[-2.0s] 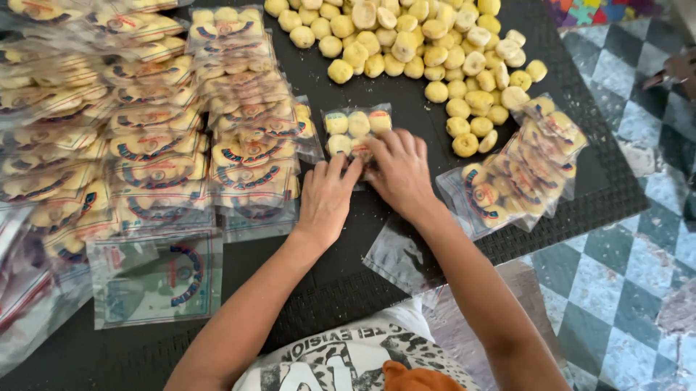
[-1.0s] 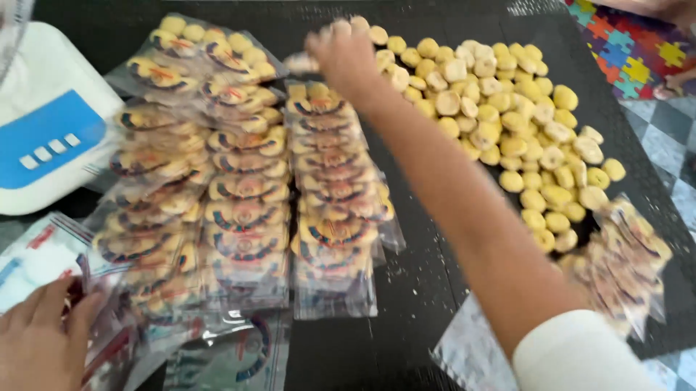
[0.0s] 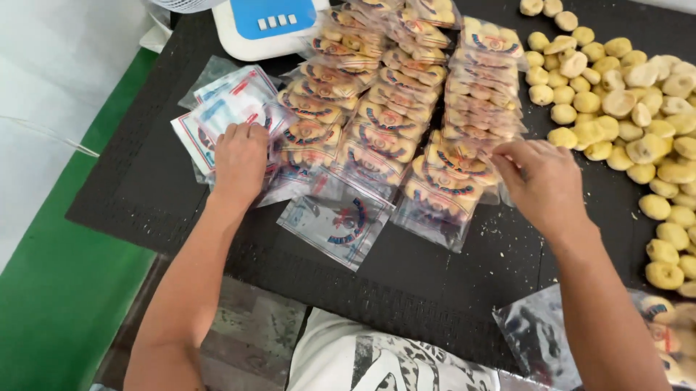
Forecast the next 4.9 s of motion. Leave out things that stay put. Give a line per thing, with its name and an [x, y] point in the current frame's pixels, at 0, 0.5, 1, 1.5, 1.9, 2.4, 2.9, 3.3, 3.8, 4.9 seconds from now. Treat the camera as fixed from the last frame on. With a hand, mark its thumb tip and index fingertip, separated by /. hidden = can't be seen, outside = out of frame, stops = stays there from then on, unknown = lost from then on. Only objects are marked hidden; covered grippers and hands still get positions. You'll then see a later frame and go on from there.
clear printed plastic bag: [248, 119] [285, 126] [546, 211] [561, 215] [555, 227] [560, 213] [555, 217] [567, 223] [571, 212] [565, 211]
round yellow cookie: hidden hidden [624, 145] [567, 136] [574, 185] [576, 243] hidden hidden hidden [531, 222]
round yellow cookie: hidden hidden hidden hidden hidden [565, 263] [565, 279] [569, 266] [582, 253] hidden
round yellow cookie: hidden hidden hidden hidden hidden hidden [590, 300] [595, 286] hidden [589, 253]
left hand: [252, 144]/[257, 142] [325, 151]/[315, 148] [551, 222]/[529, 216] [550, 254]/[557, 250] [542, 252]/[555, 235] [550, 254]/[559, 225] [547, 255]/[559, 223] [554, 259]/[579, 238] [566, 259]/[593, 240] [576, 249]/[591, 237]
right hand: [494, 158]/[496, 159] [475, 188]/[472, 177] [556, 241]/[553, 240] [571, 128]/[584, 106] [567, 196]/[582, 191] [558, 256]/[583, 241] [564, 296]/[578, 273] [571, 286]/[591, 280] [607, 261]/[603, 255] [568, 260]/[604, 244]

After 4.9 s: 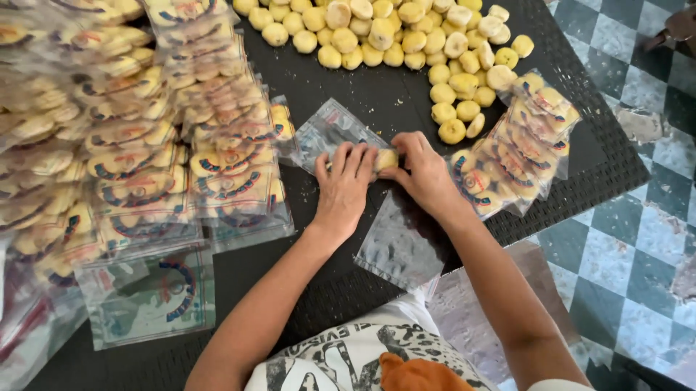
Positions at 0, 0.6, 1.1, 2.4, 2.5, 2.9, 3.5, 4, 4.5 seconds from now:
clear printed plastic bag: [339, 141] [337, 144] [341, 144] [329, 139] [330, 137] [334, 144] [328, 141] [329, 141] [322, 140]
round yellow cookie: [328, 166] [314, 152] [302, 141] stops
round yellow cookie: [385, 161] [372, 167] [338, 121] stops
round yellow cookie: hidden hidden hidden [369, 76] [369, 76] [370, 77] [367, 89] [368, 88] [412, 91]
left hand: [368, 168]/[371, 151] [360, 180]/[362, 157] [338, 168]/[340, 158] [352, 164]/[349, 143] [351, 163]/[349, 143] [353, 176]/[352, 147] [349, 167]/[347, 143] [360, 177]/[353, 150] [353, 175]/[354, 152]
right hand: [382, 173]/[394, 142] [374, 184]/[386, 166] [382, 170]/[373, 157] [359, 202]/[370, 172] [347, 203]/[350, 159] [362, 88]/[374, 67] [354, 190]/[363, 177] [368, 100]/[366, 83] [334, 51]/[343, 33]

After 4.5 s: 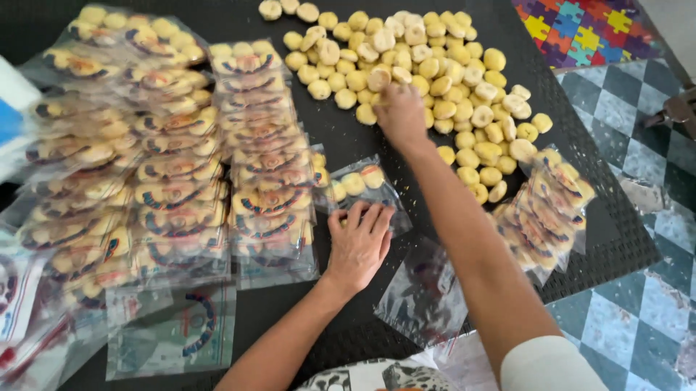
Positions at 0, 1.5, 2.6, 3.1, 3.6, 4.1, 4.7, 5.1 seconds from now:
clear printed plastic bag: [362, 193] [362, 187] [378, 188] [378, 190] [377, 185] [377, 189] [378, 162] [263, 15]
round yellow cookie: [336, 190] [336, 190] [361, 175] [358, 179] [356, 178] [357, 177] hidden hidden
round yellow cookie: [353, 184] [353, 184] [383, 173] [379, 175] [377, 173] [378, 175] hidden hidden
round yellow cookie: [372, 177] [372, 177] [404, 176] [399, 174] [397, 171] [398, 175] hidden hidden
round yellow cookie: [383, 103] [396, 213] hidden [407, 207] [408, 196] [403, 197] hidden hidden
left hand: [388, 229]/[392, 208] [399, 216]/[397, 201] [353, 219]/[351, 222] [391, 199]/[403, 189] [401, 197]/[407, 191] [380, 213]/[387, 208] [273, 279]/[295, 259] [22, 299]/outside
right hand: [373, 109]/[385, 95] [398, 218]/[402, 217] [360, 205]/[364, 189] [405, 224]/[418, 205] [412, 214]/[414, 212] [409, 218]/[412, 214] [401, 142]/[388, 144] outside

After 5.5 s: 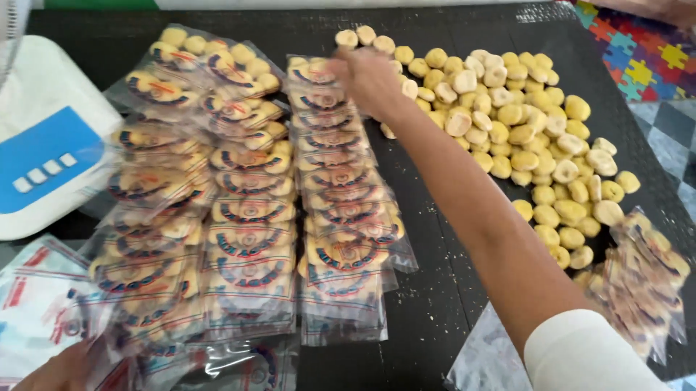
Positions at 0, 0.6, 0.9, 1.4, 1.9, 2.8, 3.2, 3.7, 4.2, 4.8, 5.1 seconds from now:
clear printed plastic bag: [64, 315] [78, 317] [178, 326] [458, 265] [455, 253] [450, 239] [458, 240] [451, 236] [452, 236] [449, 238] [444, 242]
round yellow cookie: [523, 212] [523, 212] [523, 212] [523, 212] [523, 212] [523, 212] [523, 212] [503, 237] [481, 261] hidden hidden
round yellow cookie: hidden hidden hidden hidden [454, 153] [467, 208] [485, 268] hidden hidden [434, 260] [435, 264]
round yellow cookie: [555, 255] [555, 255] [555, 255] [555, 255] [555, 255] [555, 255] [555, 255] [555, 255] [555, 255] [500, 275] [484, 276]
right hand: [330, 63]/[334, 68] [451, 147]/[421, 122] [486, 189]/[486, 182] [500, 268]/[495, 277] [448, 166]/[455, 144] [464, 218]/[470, 200] [478, 288]/[483, 269] [500, 251]/[514, 238] [510, 277]/[510, 265] [492, 281]/[512, 268] [485, 287]/[494, 262]

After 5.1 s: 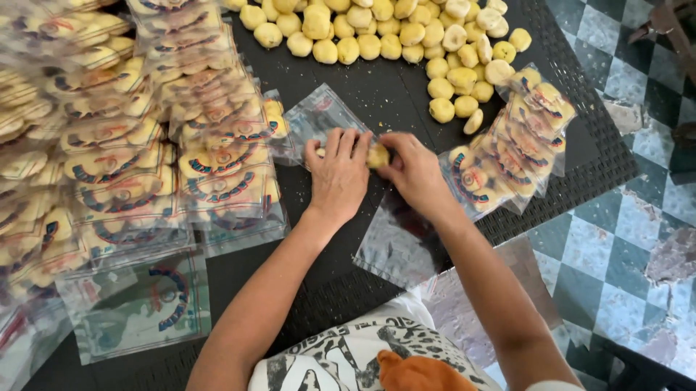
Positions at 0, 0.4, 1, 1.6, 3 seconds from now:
clear printed plastic bag: [326, 128] [325, 125] [348, 138] [345, 130] [359, 127]
round yellow cookie: [320, 152] [305, 154] [330, 143] hidden hidden
round yellow cookie: [377, 156] [380, 153] [383, 148] [371, 134] [379, 117]
left hand: [361, 158]/[367, 133] [368, 155]/[367, 135] [377, 160]/[384, 127] [343, 166]/[337, 123] [368, 131]/[367, 105]
right hand: [379, 167]/[382, 139] [366, 147]/[367, 132] [395, 178]/[393, 170] [385, 151]/[389, 140] [380, 156]/[382, 153]

